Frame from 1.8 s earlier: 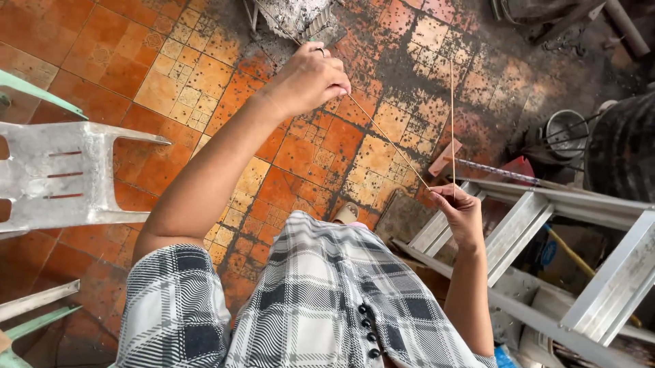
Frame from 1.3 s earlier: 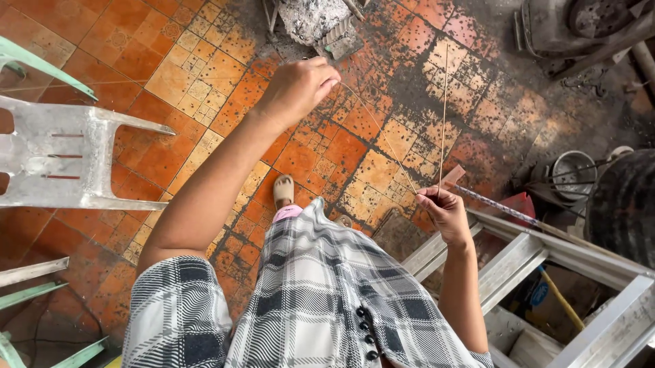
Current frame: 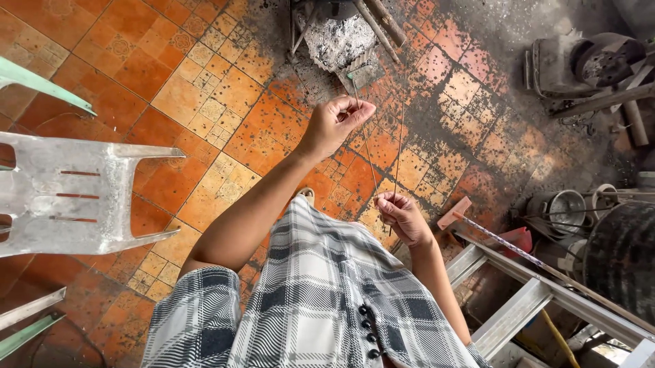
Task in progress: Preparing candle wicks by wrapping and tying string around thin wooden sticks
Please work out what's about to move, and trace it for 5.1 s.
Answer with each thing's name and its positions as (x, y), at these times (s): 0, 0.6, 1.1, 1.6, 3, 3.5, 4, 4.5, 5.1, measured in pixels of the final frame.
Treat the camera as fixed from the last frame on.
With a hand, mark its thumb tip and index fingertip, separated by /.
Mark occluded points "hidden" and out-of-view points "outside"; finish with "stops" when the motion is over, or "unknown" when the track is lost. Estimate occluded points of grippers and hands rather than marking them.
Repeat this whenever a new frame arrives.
bunch of thin wooden sticks: (383, 143) (389, 107) (377, 80) (418, 35) (286, 13) (196, 5) (286, 63) (366, 187) (465, 312)
left hand: (369, 110)/(369, 112) (361, 87)/(371, 68) (301, 65)/(307, 62) (385, 110)/(385, 105) (301, 50)/(311, 53) (191, 2)/(201, 9) (277, 52)/(278, 51) (362, 211)/(360, 206) (435, 329)/(434, 320)
right hand: (379, 201)/(377, 199) (391, 156)/(383, 159) (409, 89)/(400, 89) (403, 79)/(394, 85) (317, 65)/(312, 74) (227, 56)/(220, 65) (300, 115)/(290, 114) (341, 244)/(328, 231) (405, 322)/(398, 312)

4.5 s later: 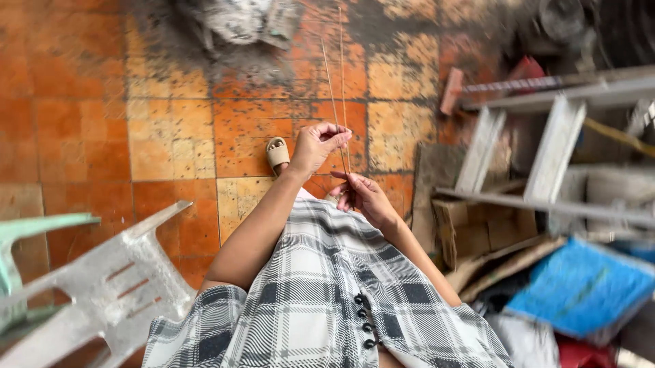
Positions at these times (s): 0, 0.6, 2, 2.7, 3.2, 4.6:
bunch of thin wooden sticks: (339, 110) (502, 160) outside outside outside outside
left hand: (349, 135)/(346, 132) (484, 192)/(478, 186) outside outside outside outside
right hand: (350, 176)/(333, 173) (453, 205)/(442, 200) outside outside outside outside

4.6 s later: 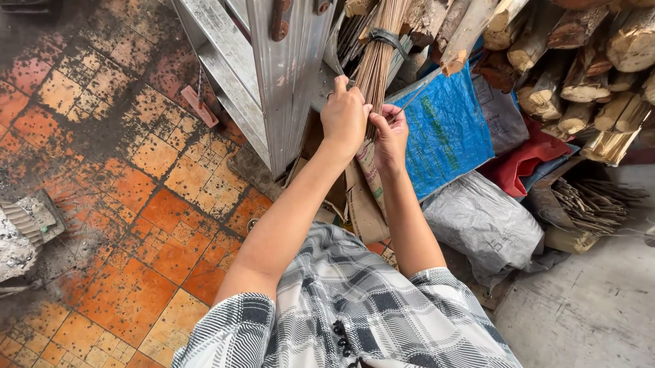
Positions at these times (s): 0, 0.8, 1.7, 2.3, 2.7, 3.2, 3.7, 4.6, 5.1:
bunch of thin wooden sticks: (435, 77) (429, 58) hidden hidden (338, 154) outside outside outside outside
single thin wooden stick: hidden hidden hidden (205, 210) (116, 276) outside outside outside outside
left hand: (367, 109)/(359, 109) (359, 108)/(357, 112) (342, 127)/(337, 129) (118, 314)/(122, 310) outside outside outside outside outside
right hand: (372, 113)/(384, 108) (369, 113)/(393, 102) (351, 101)/(365, 100) (337, 113)/(358, 114) (303, 168)/(318, 167) outside outside outside outside

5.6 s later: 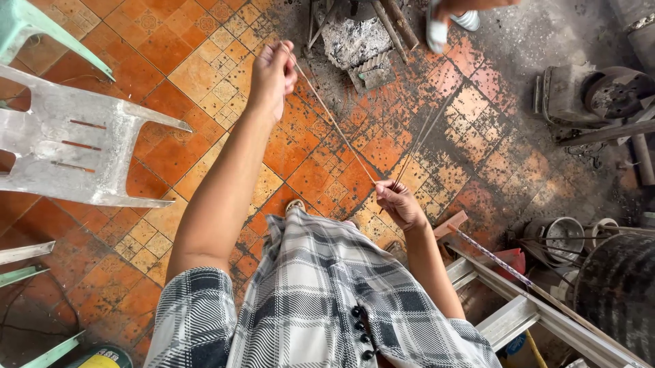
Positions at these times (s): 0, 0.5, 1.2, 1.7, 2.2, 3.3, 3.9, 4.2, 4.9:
bunch of thin wooden sticks: (422, 138) (329, 129) (312, 94) outside outside outside outside outside outside
single thin wooden stick: (334, 123) (300, 108) (238, 79) hidden hidden hidden hidden hidden hidden
left hand: (287, 48)/(294, 52) (300, 65)/(304, 48) (152, 3)/outside (293, 59)/(295, 64) (285, 52)/(284, 49) outside outside outside outside
right hand: (379, 190)/(377, 186) (329, 180)/(321, 195) (283, 132)/(282, 127) outside (384, 14)/(386, 18) outside outside outside outside

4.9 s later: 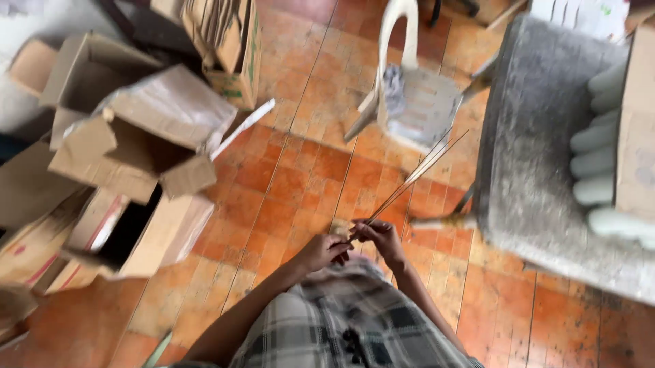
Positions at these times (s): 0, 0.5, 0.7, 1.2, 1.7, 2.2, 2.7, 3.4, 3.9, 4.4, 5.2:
bunch of thin wooden sticks: (407, 184) (378, 41) outside outside outside outside outside outside outside outside outside
left hand: (348, 245)/(350, 251) (334, 92)/(335, 99) (317, 23)/(319, 33) outside outside outside outside outside outside outside outside
right hand: (356, 223)/(355, 222) (333, 79)/(334, 80) (319, 14)/(320, 18) outside outside outside outside outside outside outside outside

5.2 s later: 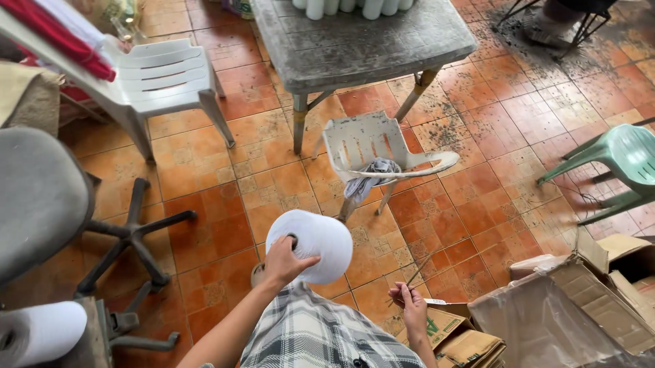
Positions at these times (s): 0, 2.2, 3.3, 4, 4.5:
bunch of thin wooden sticks: (418, 272) hidden outside hidden hidden
large spool of white string: (309, 246) (393, 21) (421, 10) stops
left hand: (318, 259)/(295, 248) (396, 16)/outside outside (413, 6)/outside (357, 43)/(351, 39)
right hand: (404, 287)/(395, 284) (474, 116)/(471, 121) outside outside (366, 36)/(364, 22)

